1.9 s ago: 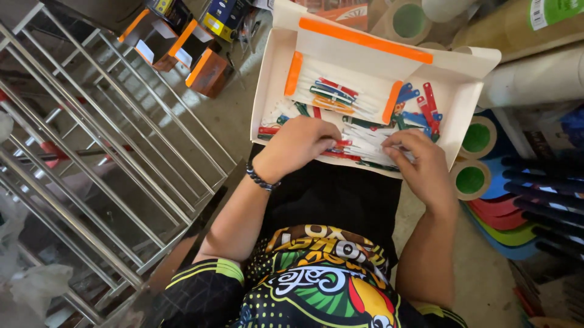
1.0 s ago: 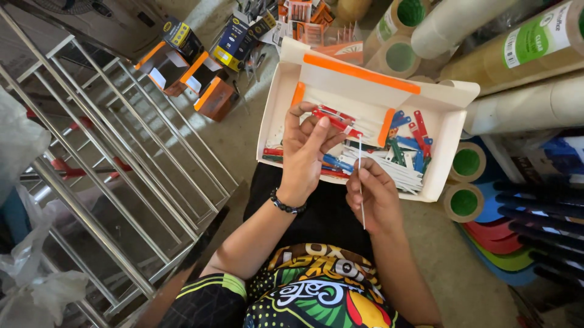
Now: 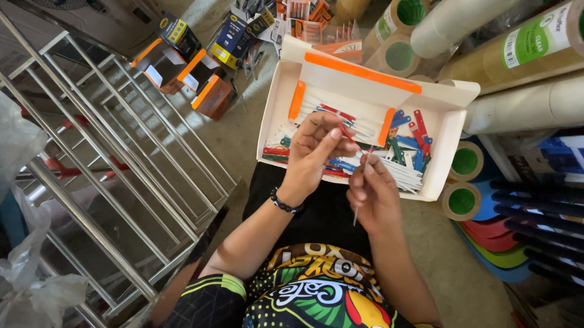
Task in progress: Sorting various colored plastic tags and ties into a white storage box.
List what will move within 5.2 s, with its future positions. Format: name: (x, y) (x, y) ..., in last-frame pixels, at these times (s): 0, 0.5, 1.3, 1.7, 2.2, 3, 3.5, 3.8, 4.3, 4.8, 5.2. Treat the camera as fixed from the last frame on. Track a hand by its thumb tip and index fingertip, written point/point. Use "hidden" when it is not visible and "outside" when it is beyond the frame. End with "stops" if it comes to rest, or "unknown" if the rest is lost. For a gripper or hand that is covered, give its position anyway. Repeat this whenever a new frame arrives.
red plastic fastener bar: (347, 134) (347, 145) (364, 160) (367, 165) (369, 161) (334, 108) (347, 110) stops
white plastic fastener strip: (362, 182) (351, 154) (366, 160) (367, 163) (369, 162) (335, 108) (341, 111) stops
blue plastic fastener bar: hidden hidden hidden hidden hidden hidden hidden hidden (345, 170) (355, 123) (349, 122)
left hand: (334, 131)/(337, 121) (345, 138)/(350, 114) (361, 157)/(358, 147) (366, 161)/(363, 154) (362, 156)/(361, 145) (320, 122)/(314, 104) (346, 158)/(349, 153) (346, 165)/(350, 157) (332, 167)/(333, 163) (350, 141)/(351, 122) (346, 129)/(335, 95)
right hand: (373, 169)/(367, 161) (353, 172)/(357, 149) (371, 163)/(373, 166) (379, 152)/(381, 148) (381, 134)/(378, 133) (351, 119)/(352, 110) (375, 168)/(379, 161) (373, 166)/(376, 162) (367, 167)/(368, 159) (380, 155)/(383, 151) (374, 155)/(371, 148)

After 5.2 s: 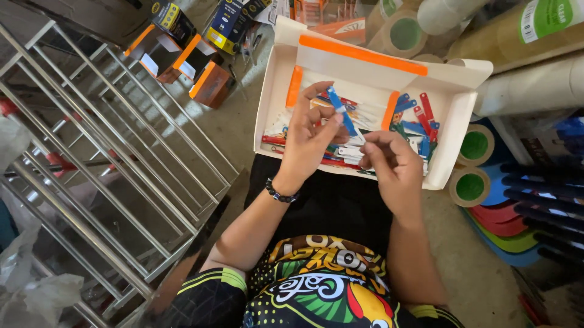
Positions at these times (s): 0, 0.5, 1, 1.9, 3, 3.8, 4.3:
blue plastic fastener bar: (342, 112) (337, 114) (355, 122) (363, 140) (366, 146) (336, 100) (338, 90)
white plastic fastener strip: (364, 140) (363, 145) (358, 134) (366, 135) (367, 143) (336, 100) (338, 90)
left hand: (339, 120)/(327, 84) (329, 114)/(321, 89) (351, 132)/(347, 102) (358, 142)/(354, 130) (361, 146)/(358, 135) (321, 102)/(307, 79) (326, 141)/(327, 139)
right hand: (369, 146)/(367, 138) (367, 153)/(368, 145) (360, 148)/(365, 137) (367, 142)/(385, 128) (370, 113)/(368, 115) (355, 108)/(356, 101) (367, 129)/(370, 123)

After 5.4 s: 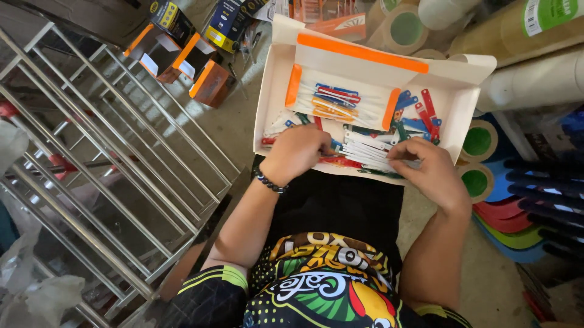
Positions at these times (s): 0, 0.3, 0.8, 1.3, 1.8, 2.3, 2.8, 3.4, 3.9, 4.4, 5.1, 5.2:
red plastic fastener bar: hidden hidden (371, 104) (391, 106) (378, 93) (378, 96) (403, 105) (406, 118) (409, 123) (403, 133) (379, 108) (379, 107)
white plastic fastener strip: hidden (377, 149) (404, 130) (416, 124) (390, 127) (390, 130) (398, 108) (395, 114) (399, 114) (394, 131) (370, 108) (370, 108)
left hand: (316, 151)/(323, 149) (328, 148)/(330, 141) (355, 109)/(352, 99) (372, 101)/(371, 103) (354, 84)/(353, 89) (355, 85)/(353, 91) (386, 112)/(385, 97) (387, 120)/(388, 104) (388, 126)/(387, 119) (385, 132)/(388, 120) (349, 99)/(349, 100) (349, 99)/(350, 99)
right hand: (393, 165)/(393, 155) (390, 158)/(395, 153) (381, 135)/(382, 129) (387, 127)/(387, 128) (397, 133)/(390, 124) (393, 135)/(391, 127) (399, 124)/(404, 115) (395, 125)/(411, 112) (401, 120)/(423, 105) (402, 96)/(399, 97) (378, 125)/(387, 111) (377, 122)/(386, 109)

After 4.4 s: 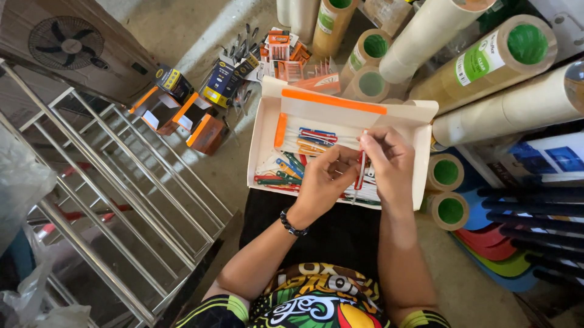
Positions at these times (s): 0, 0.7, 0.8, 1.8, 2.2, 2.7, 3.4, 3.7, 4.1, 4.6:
red plastic fastener bar: (360, 169) (338, 151) (338, 151) (323, 143) (317, 139) stops
white plastic fastener strip: (361, 168) (339, 150) (339, 150) (325, 141) (319, 138) stops
green plastic fastener bar: hidden hidden hidden hidden hidden hidden (318, 146) (317, 139) (347, 154) (350, 158)
white plastic fastener strip: hidden hidden hidden hidden hidden hidden hidden (369, 150) (387, 148) (380, 150)
left hand: (357, 168)/(358, 158) (324, 142)/(324, 143) (324, 142)/(325, 142) (305, 136)/(306, 135) (300, 149)/(296, 140) (308, 186)/(309, 185) (313, 140)/(312, 129) (303, 137)/(300, 128) (330, 154)/(323, 149) (333, 157)/(326, 151)
right hand: (367, 138)/(365, 139) (349, 163)/(355, 151) (348, 160)/(354, 149) (356, 155)/(355, 150) (346, 144)/(349, 138) (364, 197)/(364, 190) (363, 183)/(361, 176) (370, 170)/(371, 162) (358, 161)/(362, 156) (355, 163)/(357, 159)

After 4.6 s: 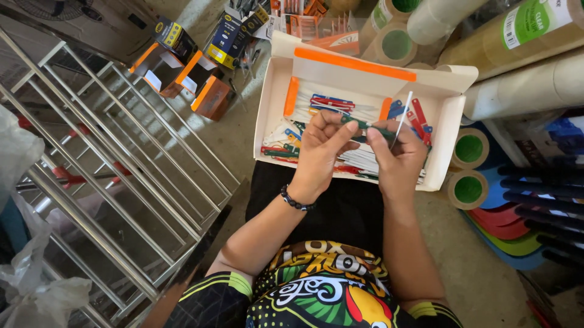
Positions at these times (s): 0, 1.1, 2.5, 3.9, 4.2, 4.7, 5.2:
green plastic fastener bar: (368, 128) (338, 119) (366, 128) (376, 146) (354, 126) (354, 117) (337, 94)
white plastic fastener strip: (402, 118) (370, 146) (380, 134) (378, 145) (354, 124) (350, 115) (337, 94)
left hand: (349, 126)/(342, 119) (324, 109)/(330, 94) (362, 131)/(359, 97) (373, 145)/(365, 114) (351, 126)/(335, 91) (334, 112)/(329, 103) (320, 117)/(315, 108)
right hand: (373, 132)/(376, 128) (376, 149)/(375, 143) (379, 134)/(387, 135) (383, 105)/(381, 107) (378, 126)/(371, 123) (368, 124)/(369, 118) (360, 106)/(362, 101)

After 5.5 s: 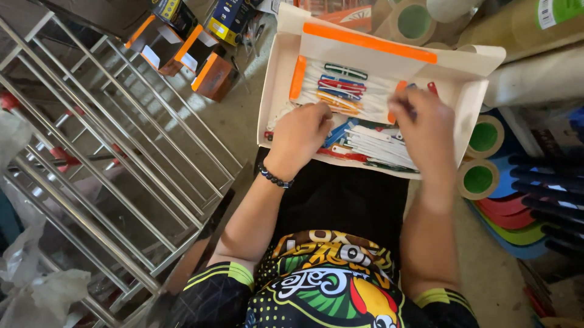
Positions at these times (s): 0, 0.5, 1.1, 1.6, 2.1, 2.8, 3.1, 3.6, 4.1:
blue plastic fastener bar: (338, 134) (338, 134) (353, 104) (354, 108) (350, 106) (364, 113) (363, 109) (373, 119) (380, 126)
white plastic fastener strip: hidden hidden (384, 130) (374, 137) (376, 128) (376, 123) (370, 118) (375, 117) (383, 111)
left hand: (330, 121)/(326, 117) (334, 136)/(330, 131) (345, 103)/(340, 102) (342, 104)/(337, 106) (338, 102)/(334, 104) (355, 110)/(347, 109) (360, 115)/(350, 112) (369, 122)/(363, 110) (373, 128)/(372, 117)
right hand: (391, 105)/(395, 95) (390, 157)/(392, 151) (388, 138)/(387, 133) (379, 143)/(376, 136) (378, 144)/(376, 136) (383, 137)/(383, 121) (375, 132)/(381, 122) (380, 127)/(399, 115) (385, 123)/(409, 109)

